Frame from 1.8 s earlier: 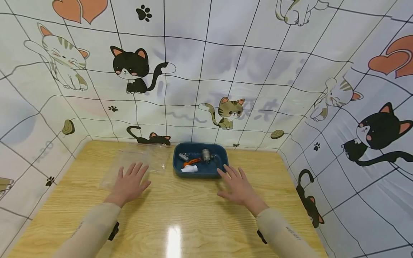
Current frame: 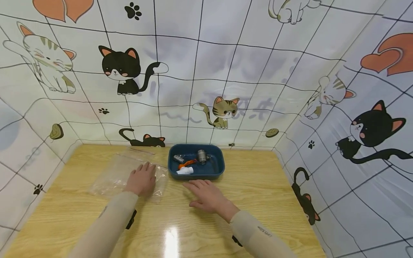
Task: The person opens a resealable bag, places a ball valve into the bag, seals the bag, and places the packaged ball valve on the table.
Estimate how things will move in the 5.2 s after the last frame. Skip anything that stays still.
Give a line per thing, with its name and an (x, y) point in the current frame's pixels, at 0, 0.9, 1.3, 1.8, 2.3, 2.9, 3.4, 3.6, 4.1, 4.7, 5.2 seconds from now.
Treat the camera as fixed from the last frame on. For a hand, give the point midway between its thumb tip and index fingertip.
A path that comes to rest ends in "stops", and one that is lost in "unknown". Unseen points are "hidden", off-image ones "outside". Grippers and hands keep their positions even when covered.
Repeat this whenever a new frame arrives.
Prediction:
small clear resealable bag: (153, 182) (153, 186) (152, 190) (154, 195) (170, 198) (174, 200) (175, 200) (175, 200) (176, 201) (178, 200) (179, 200)
left hand: (157, 171) (155, 167) (154, 171) (160, 176) (176, 182) (180, 177) (182, 179) stops
right hand: (189, 195) (188, 195) (188, 194) (188, 184) (184, 189) (184, 183) stops

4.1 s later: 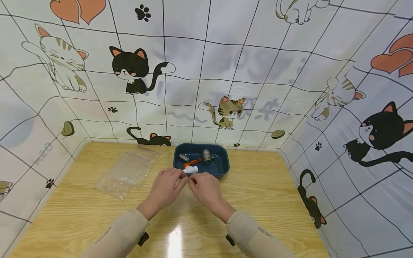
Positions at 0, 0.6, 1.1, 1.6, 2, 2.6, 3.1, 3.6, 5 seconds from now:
left hand: (188, 180) (187, 180) (188, 180) (188, 181) (185, 183) (181, 184) (188, 177) (186, 177) (181, 175)

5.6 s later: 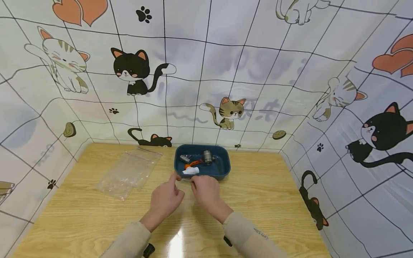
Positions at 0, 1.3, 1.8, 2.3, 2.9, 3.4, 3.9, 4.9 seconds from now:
white ball valve with orange handle: (191, 169) (191, 169) (188, 170) (188, 170) (188, 170) (190, 169) (191, 167) (187, 179)
left hand: (182, 186) (176, 181) (176, 181) (177, 181) (177, 181) (176, 181) (177, 181) (178, 176)
right hand: (194, 184) (197, 166) (190, 169) (191, 170) (191, 169) (191, 170) (193, 167) (191, 183)

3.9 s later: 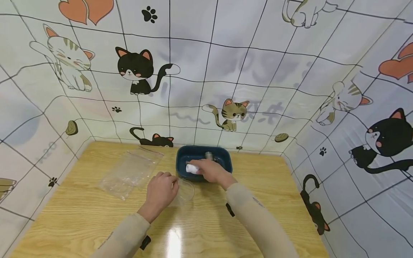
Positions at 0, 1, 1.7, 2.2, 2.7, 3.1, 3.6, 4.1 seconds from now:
white ball valve with orange handle: (193, 168) (189, 180) (187, 186) (186, 190) (185, 191) (182, 194) (178, 196) (176, 198)
left hand: (179, 182) (179, 177) (181, 178) (184, 177) (183, 176) (182, 177) (180, 175) (179, 172)
right hand: (195, 168) (192, 184) (191, 190) (190, 193) (189, 193) (186, 196) (189, 193) (188, 191)

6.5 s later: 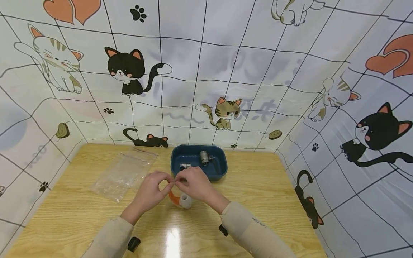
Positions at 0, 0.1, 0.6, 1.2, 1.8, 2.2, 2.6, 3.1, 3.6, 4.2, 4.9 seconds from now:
right hand: (177, 183) (177, 183) (178, 183) (178, 183) (180, 183) (180, 184) (182, 184) (185, 183) (188, 183) (191, 183) (195, 182)

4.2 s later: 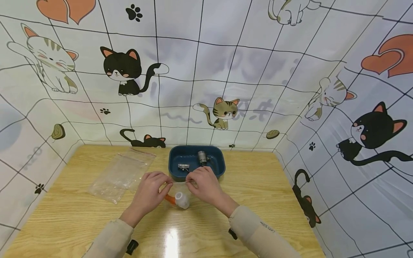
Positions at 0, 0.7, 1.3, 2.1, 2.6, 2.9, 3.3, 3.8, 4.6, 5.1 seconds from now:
right hand: (189, 183) (193, 182) (185, 184) (178, 183) (171, 184) (172, 183) (173, 182) (174, 183) (191, 184) (197, 183)

